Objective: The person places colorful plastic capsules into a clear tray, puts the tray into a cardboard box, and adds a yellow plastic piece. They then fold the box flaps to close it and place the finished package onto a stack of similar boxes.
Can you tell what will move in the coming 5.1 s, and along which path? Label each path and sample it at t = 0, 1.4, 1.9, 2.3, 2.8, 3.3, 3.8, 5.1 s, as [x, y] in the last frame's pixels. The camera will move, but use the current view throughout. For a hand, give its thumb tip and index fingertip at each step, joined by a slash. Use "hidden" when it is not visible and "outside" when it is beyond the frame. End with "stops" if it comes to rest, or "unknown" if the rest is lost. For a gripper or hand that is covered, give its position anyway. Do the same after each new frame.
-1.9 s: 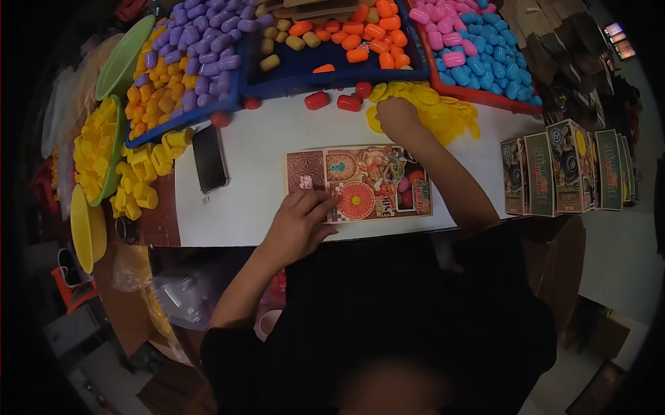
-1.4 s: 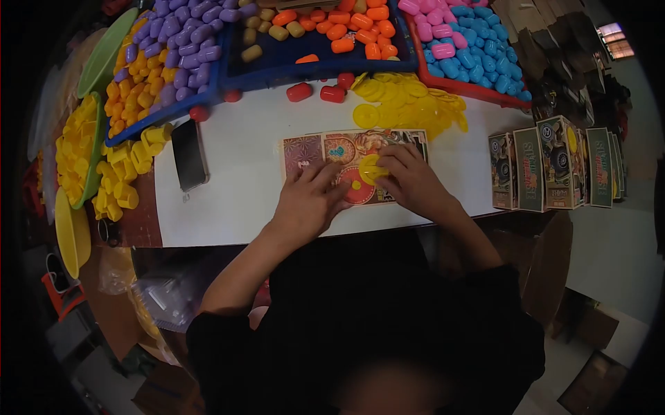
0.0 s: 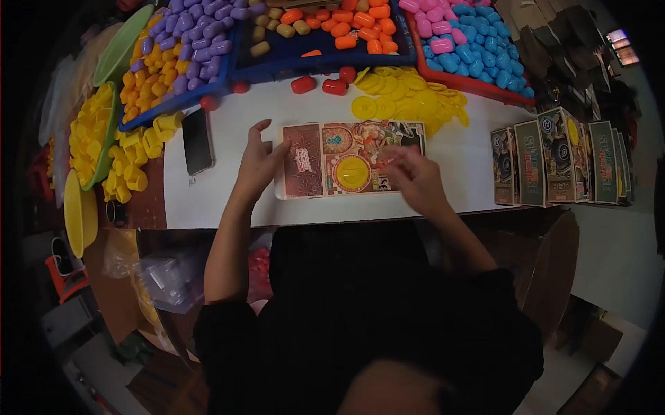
printed cardboard toy box: [362, 159] [398, 136] [407, 157] [603, 147] [594, 156] stops
yellow plastic disc: [353, 172] hidden hidden [629, 174] hidden hidden hidden hidden
clear plastic tray: hidden hidden hidden hidden hidden [123, 283] [311, 130] [309, 150]
left hand: [290, 140]/[266, 117] [391, 161]/[419, 117] [344, 191]/[349, 159] [176, 199]/[159, 193] [182, 278]/[177, 280] [137, 297]/[147, 296] [160, 137]/[158, 114] [268, 168]/[274, 164]
right hand: [377, 182]/[381, 155] [407, 167]/[416, 116] [446, 175]/[451, 116] [599, 187]/[628, 187] [599, 216]/[615, 228] [397, 189]/[403, 172] [335, 209]/[319, 187] [372, 46]/[376, 46]

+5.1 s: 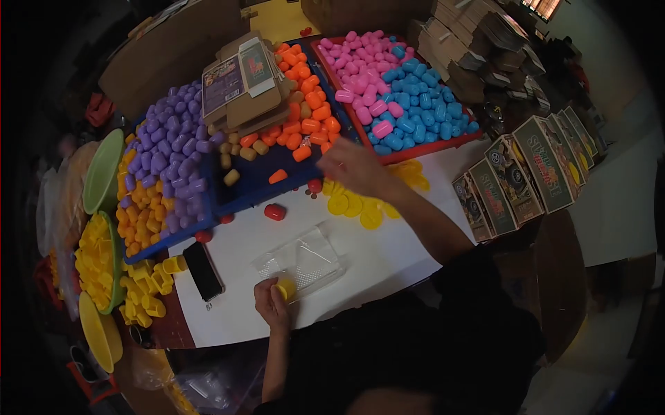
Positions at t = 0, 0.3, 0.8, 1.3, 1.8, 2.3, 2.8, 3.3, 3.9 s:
clear plastic tray: [301, 264] [299, 262] [298, 258] [299, 260] [296, 259] [294, 257] [285, 266] stops
red capsule: hidden hidden hidden hidden hidden [280, 274] [258, 299] stops
pink capsule: hidden hidden hidden hidden [278, 292] [245, 301] stops
blue capsule: hidden hidden hidden hidden [268, 296] [239, 305] stops
orange capsule: hidden hidden hidden hidden [294, 157] [294, 157] [296, 154] [306, 191] [323, 249]
tan capsule: [231, 177] [231, 177] [231, 177] [231, 177] [231, 177] [231, 177] [231, 177] [258, 206] [309, 253]
left hand: [272, 287]/[276, 283] [272, 284]/[275, 280] [273, 281]/[275, 278] [269, 281]/[271, 277] [272, 280]/[273, 275] [175, 218]/[159, 212] [146, 220]/[139, 218] [136, 222]/[125, 218] [300, 261]/[299, 248]
right hand: [322, 168]/[326, 165] [363, 85]/[373, 78] [402, 95]/[399, 92] [405, 123]/[404, 109] [314, 284]/[296, 274] [316, 275]/[300, 253] [310, 157]/[301, 145] [233, 181]/[221, 174] [323, 259]/[318, 243]

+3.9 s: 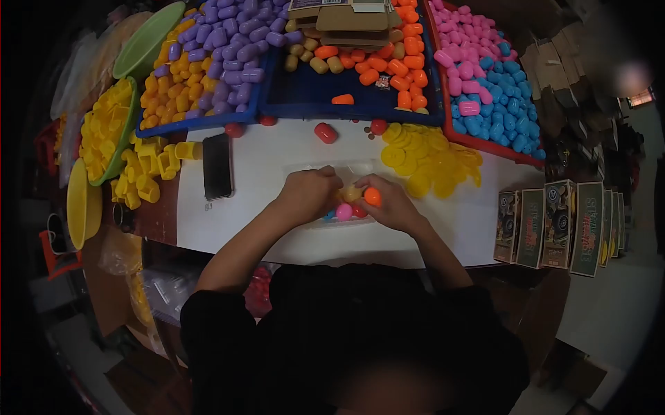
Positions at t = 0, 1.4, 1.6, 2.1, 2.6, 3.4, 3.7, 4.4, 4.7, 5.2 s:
clear plastic tray: [332, 191] [332, 191] [332, 191] [332, 191] [332, 191] [286, 185] stops
yellow plastic cup piece: [309, 207] [309, 207] [309, 207] [309, 207] [309, 207] [254, 195] stops
orange capsule: [372, 196] [339, 192] [337, 194] [330, 194] [321, 194] stops
tan capsule: [351, 193] [299, 185] stops
purple capsule: hidden [316, 178] [305, 175] [273, 164] [312, 171] [295, 171] stops
printed cardboard toy box: [341, 5] [341, 5] [341, 5] [341, 5] [341, 5] [341, 5] outside [420, 169] [406, 190] [413, 204]
left hand: [334, 197]/[339, 183] [311, 189]/[316, 175] [313, 186]/[318, 174] [266, 178]/[262, 159] [304, 181]/[308, 164] [248, 191]/[251, 182] [236, 172]/[236, 160] [367, 224]/[384, 173] [398, 235]/[407, 195] [397, 252]/[398, 204]
right hand: [358, 205]/[360, 186] [340, 198]/[355, 185] [346, 195]/[360, 182] [327, 193]/[317, 173] [348, 180]/[342, 167] [342, 168]/[344, 126] [352, 0]/outside [468, 154]/[483, 122] [425, 222]/[453, 192] [422, 256]/[439, 217]

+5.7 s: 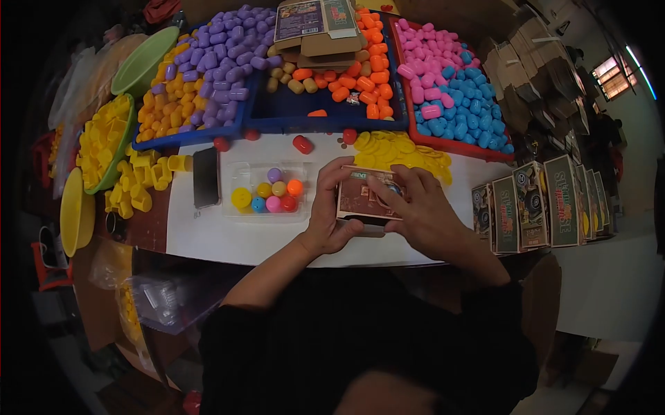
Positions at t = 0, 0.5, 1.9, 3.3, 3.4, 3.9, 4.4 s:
clear plastic tray: [270, 190] [270, 190] [274, 191] [277, 217] [273, 218] [268, 214] hidden
yellow plastic cup piece: [241, 198] [241, 198] hidden hidden hidden [249, 222] hidden
pink capsule: [273, 203] [273, 203] [273, 203] [275, 230] [272, 229] [275, 228] hidden
blue capsule: [258, 204] [258, 204] [258, 204] [272, 228] [269, 228] [269, 228] hidden
orange capsule: [295, 187] [295, 187] [295, 187] hidden hidden hidden [362, 212]
tan capsule: [279, 188] [279, 188] [279, 188] [283, 216] [278, 216] [281, 215] hidden
golden yellow capsule: [264, 190] [264, 190] [264, 190] [269, 215] [266, 215] [268, 214] hidden
purple capsule: [274, 175] [274, 175] [274, 175] [288, 202] [287, 202] [287, 201] hidden
printed cardboard toy box: [372, 195] [376, 198] [384, 221] [336, 218] [332, 218] [331, 217] [318, 219]
left hand: [366, 227]/[348, 168] [375, 233]/[357, 189] [256, 223]/[281, 156] [271, 248]/[291, 185] [271, 246]/[284, 183] [242, 225]/[245, 221] [289, 207]/[306, 212]
right hand: [383, 232]/[374, 182] [384, 242]/[382, 175] [362, 234]/[360, 232] [308, 236]/[306, 231] [302, 238]/[299, 231] [298, 239]/[297, 228] [304, 255]/[306, 222]

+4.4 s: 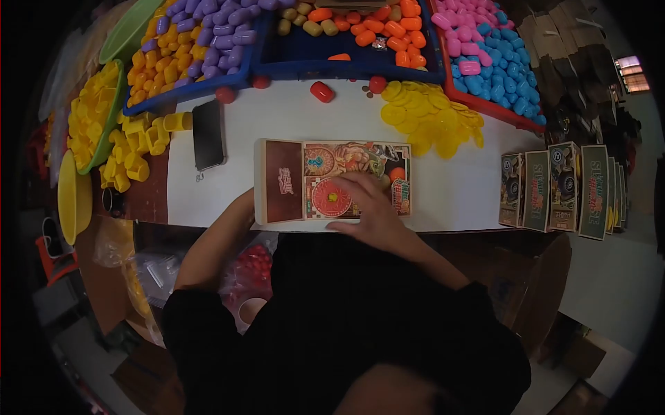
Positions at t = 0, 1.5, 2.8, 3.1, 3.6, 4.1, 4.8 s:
orange capsule: [397, 174] hidden [422, 161] [422, 161] hidden hidden hidden
printed cardboard toy box: [343, 181] [365, 162] [368, 165] [364, 171] [425, 141] [419, 159] [419, 161]
yellow plastic disc: hidden [378, 152] [363, 179] [370, 188] hidden hidden hidden
left hand: [308, 166]/[328, 171] [343, 193]/[352, 164] [346, 181]/[344, 158] [303, 141]/[281, 114] [381, 124]/[380, 104] [397, 200]/[425, 141] [424, 205]/[434, 148]
right hand: [328, 224]/[330, 185] [381, 163]/[383, 150] [373, 189]/[367, 174] [395, 184]/[397, 153] [474, 168]/[481, 140] [436, 197]/[447, 146] [430, 198]/[437, 152]

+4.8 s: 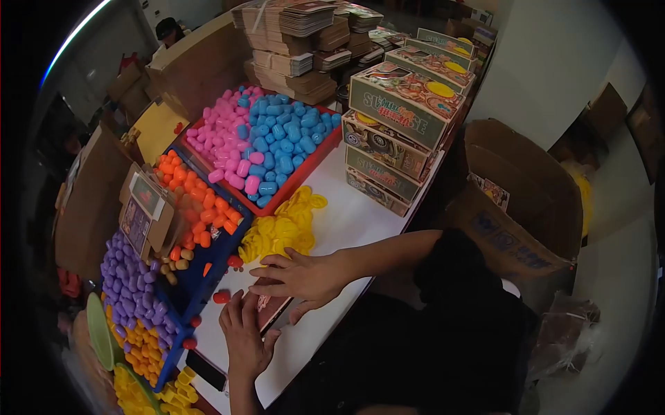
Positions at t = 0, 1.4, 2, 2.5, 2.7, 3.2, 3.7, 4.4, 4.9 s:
printed cardboard toy box: [265, 301] [444, 18] [441, 36] stops
yellow plastic disc: hidden outside [435, 18] hidden hidden hidden hidden hidden hidden
clear plastic tray: hidden hidden hidden outside [251, 409] [274, 341] [275, 343] [275, 343] [274, 350]
pink capsule: [253, 185] [253, 185] [253, 185] [253, 185] [253, 185] [253, 185] [253, 185] [253, 185] [246, 204]
left hand: [280, 326]/[253, 295] [235, 390]/[223, 391] [217, 406]/[210, 406] outside outside [193, 398]/[178, 395] [197, 406]/[192, 404] [175, 407]/[171, 401] [267, 375]/[264, 371]
right hand: [292, 310]/[256, 295] [472, 39]/[467, 22] [463, 39]/[470, 27] [310, 293]/[306, 296] [299, 370]/[271, 366] [310, 346]/[295, 343] [236, 313]/[223, 305] [263, 193]/[271, 184] [261, 187]/[258, 177]

